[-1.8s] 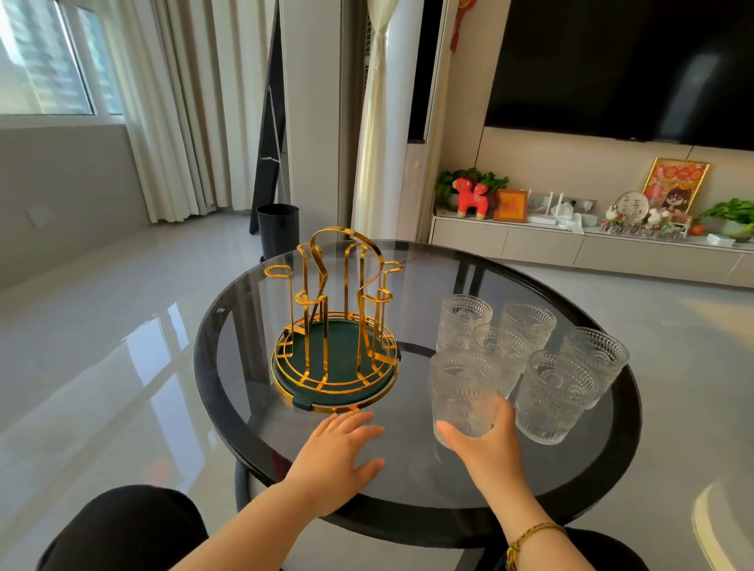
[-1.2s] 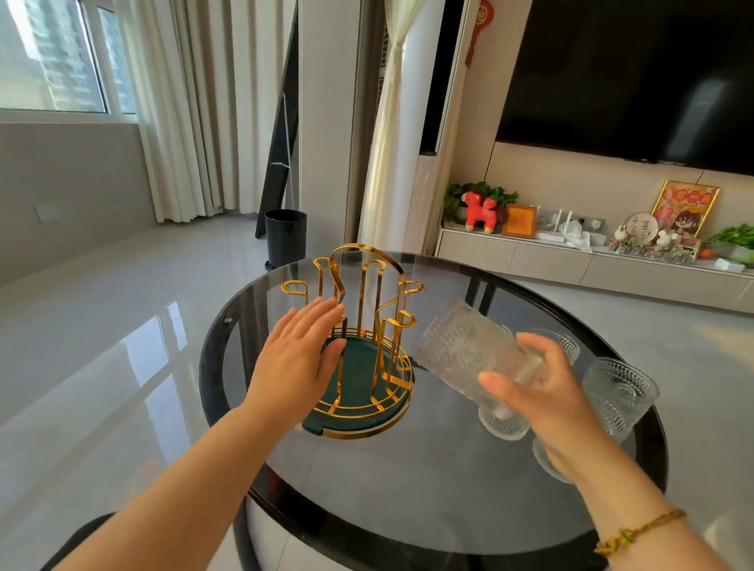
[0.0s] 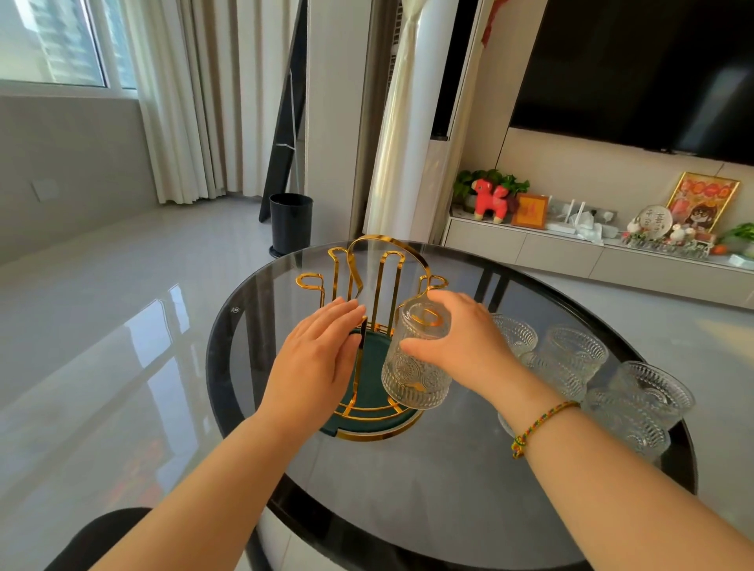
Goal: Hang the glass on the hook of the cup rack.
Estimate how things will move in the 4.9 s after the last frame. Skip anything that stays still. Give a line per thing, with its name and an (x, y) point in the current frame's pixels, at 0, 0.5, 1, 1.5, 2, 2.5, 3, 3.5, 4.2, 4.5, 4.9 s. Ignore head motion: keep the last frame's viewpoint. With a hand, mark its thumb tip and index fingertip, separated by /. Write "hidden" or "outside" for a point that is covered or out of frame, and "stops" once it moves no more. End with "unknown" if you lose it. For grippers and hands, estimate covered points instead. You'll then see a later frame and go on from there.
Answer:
clear ribbed glass: (624, 430) (624, 430) (624, 430) (613, 441) (610, 436) (578, 384) (437, 275) (346, 315) (349, 349) stops
left hand: (358, 332)/(360, 303) (367, 326)/(368, 291) (418, 463)/(427, 454) (424, 476)/(424, 436) (387, 459)/(395, 434) (327, 406)/(319, 361) (306, 430)/(324, 367) (325, 413)/(314, 360) (327, 414)/(315, 361) (330, 432)/(321, 373) (389, 529)/(402, 490)
right hand: (396, 336)/(422, 282) (405, 335)/(441, 275) (531, 456)/(572, 412) (560, 453)/(649, 437) (565, 449)/(628, 438) (557, 418)/(589, 364) (452, 301)/(445, 211) (326, 323)/(328, 244) (324, 351)/(327, 279) (347, 338)/(351, 273) (532, 388)/(549, 374)

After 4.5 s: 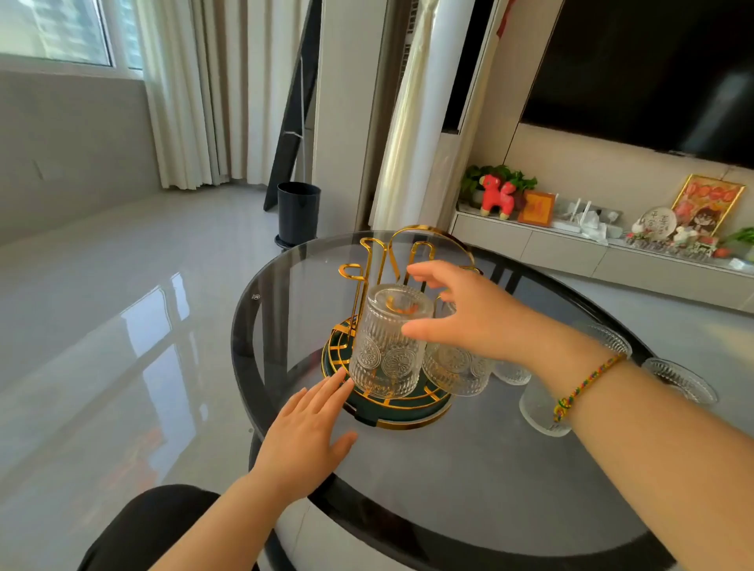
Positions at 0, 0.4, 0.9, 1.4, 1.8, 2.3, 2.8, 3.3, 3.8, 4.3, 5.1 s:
clear ribbed glass: (549, 406) (549, 406) (561, 387) (571, 396) (622, 386) (597, 282) (427, 194) (353, 256) (345, 304) (393, 270) (393, 270)
left hand: (363, 419)/(354, 361) (424, 515)/(437, 478) (463, 467)/(461, 434) (463, 465)/(462, 430) (445, 472)/(448, 442) (346, 390)/(342, 350) (343, 385)/(341, 344) (344, 385)/(340, 343) (340, 382)/(340, 345) (342, 387)/(339, 349) (490, 258)/(479, 207)
right hand: (395, 326)/(395, 262) (570, 381)/(591, 368) (523, 406)/(588, 384) (549, 413)/(587, 382) (630, 413)/(662, 354) (611, 259)/(622, 191) (407, 160)/(421, 103) (324, 238)/(335, 184) (318, 291)/(329, 237) (342, 271)/(349, 235) (518, 391)/(541, 369)

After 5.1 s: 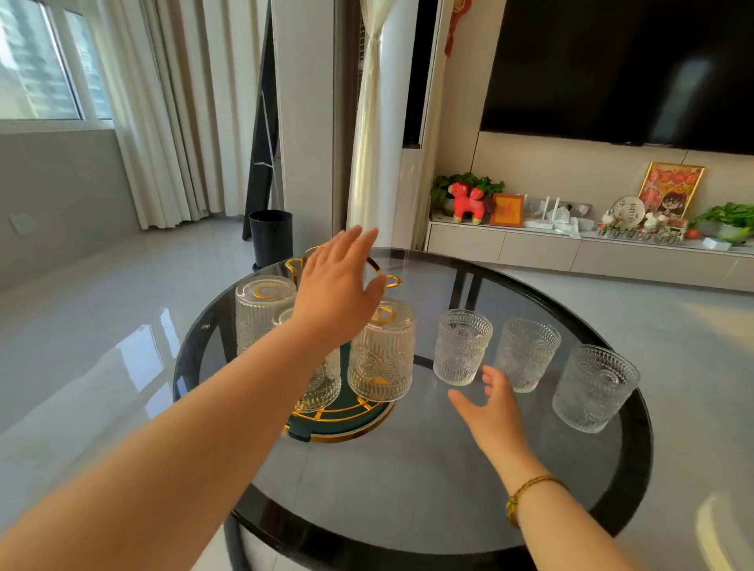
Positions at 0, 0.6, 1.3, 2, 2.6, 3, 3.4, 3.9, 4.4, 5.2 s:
gold cup rack with green base: (338, 371) (326, 364) (329, 373) (295, 358) (289, 351) (283, 350) stops
clear ribbed glass: (461, 347) (462, 343) (459, 337) (454, 352) (454, 353) (425, 293) (373, 273) (347, 291) (342, 311) (346, 315)
left hand: (384, 266)/(371, 220) (369, 269)/(324, 221) (331, 265)/(336, 229) (308, 223)/(293, 244) (274, 244)/(286, 228) (293, 385)/(304, 377) (291, 411)/(290, 410) (295, 421)/(283, 373) (300, 423)/(288, 374) (345, 435)/(339, 441)
right hand: (447, 391)/(472, 366) (434, 366)/(474, 348) (431, 358)/(471, 353) (426, 377)/(462, 361) (444, 376)/(462, 351) (432, 292)/(458, 264) (369, 259)/(393, 221) (328, 279)/(345, 238) (323, 300)/(338, 264) (468, 371)/(498, 350)

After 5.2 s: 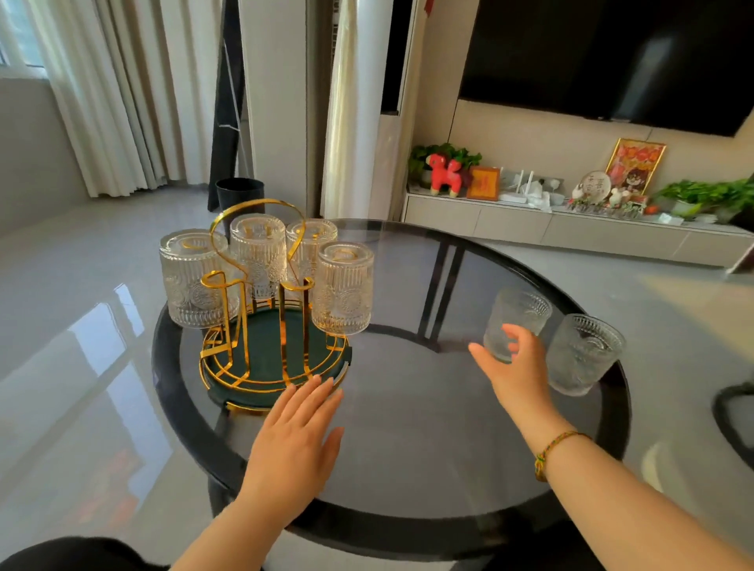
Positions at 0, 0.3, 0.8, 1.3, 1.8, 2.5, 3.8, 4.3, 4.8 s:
clear ribbed glass: (516, 324) (516, 324) (514, 315) (465, 317) (435, 274) (282, 259) (296, 321) stops
left hand: (351, 412)/(341, 417) (376, 420)/(372, 380) (378, 416)/(377, 379) (376, 415)/(375, 379) (331, 458)/(340, 423) (277, 405)/(257, 357) (278, 417)/(272, 393) (387, 452)/(381, 409) (386, 448)/(380, 407)
right hand: (468, 343)/(496, 322) (474, 346)/(529, 333) (481, 331)/(527, 324) (458, 324)/(483, 299) (432, 266)/(441, 221) (275, 248)/(264, 185) (322, 302)/(330, 247) (537, 365)/(577, 363) (539, 358)/(619, 365)

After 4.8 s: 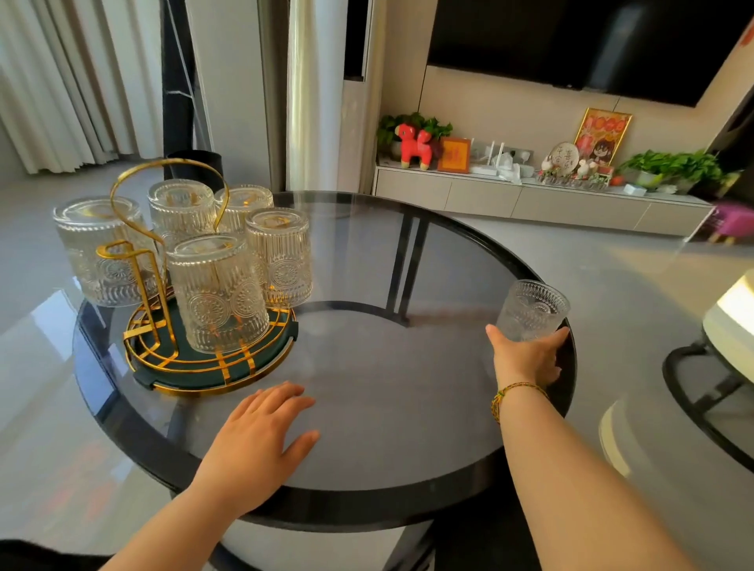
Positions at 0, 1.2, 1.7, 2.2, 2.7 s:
clear ribbed glass: (530, 314) (297, 185) (117, 181) (53, 231) (69, 285)
left hand: (324, 422)/(321, 381) (189, 399)/(177, 350) (172, 384)/(134, 333) (169, 389)/(130, 339) (166, 388)/(118, 346)
right hand: (488, 325)/(564, 329) (346, 202)/(278, 125) (189, 198)/(96, 114) (111, 237)/(41, 175) (102, 294)/(71, 235)

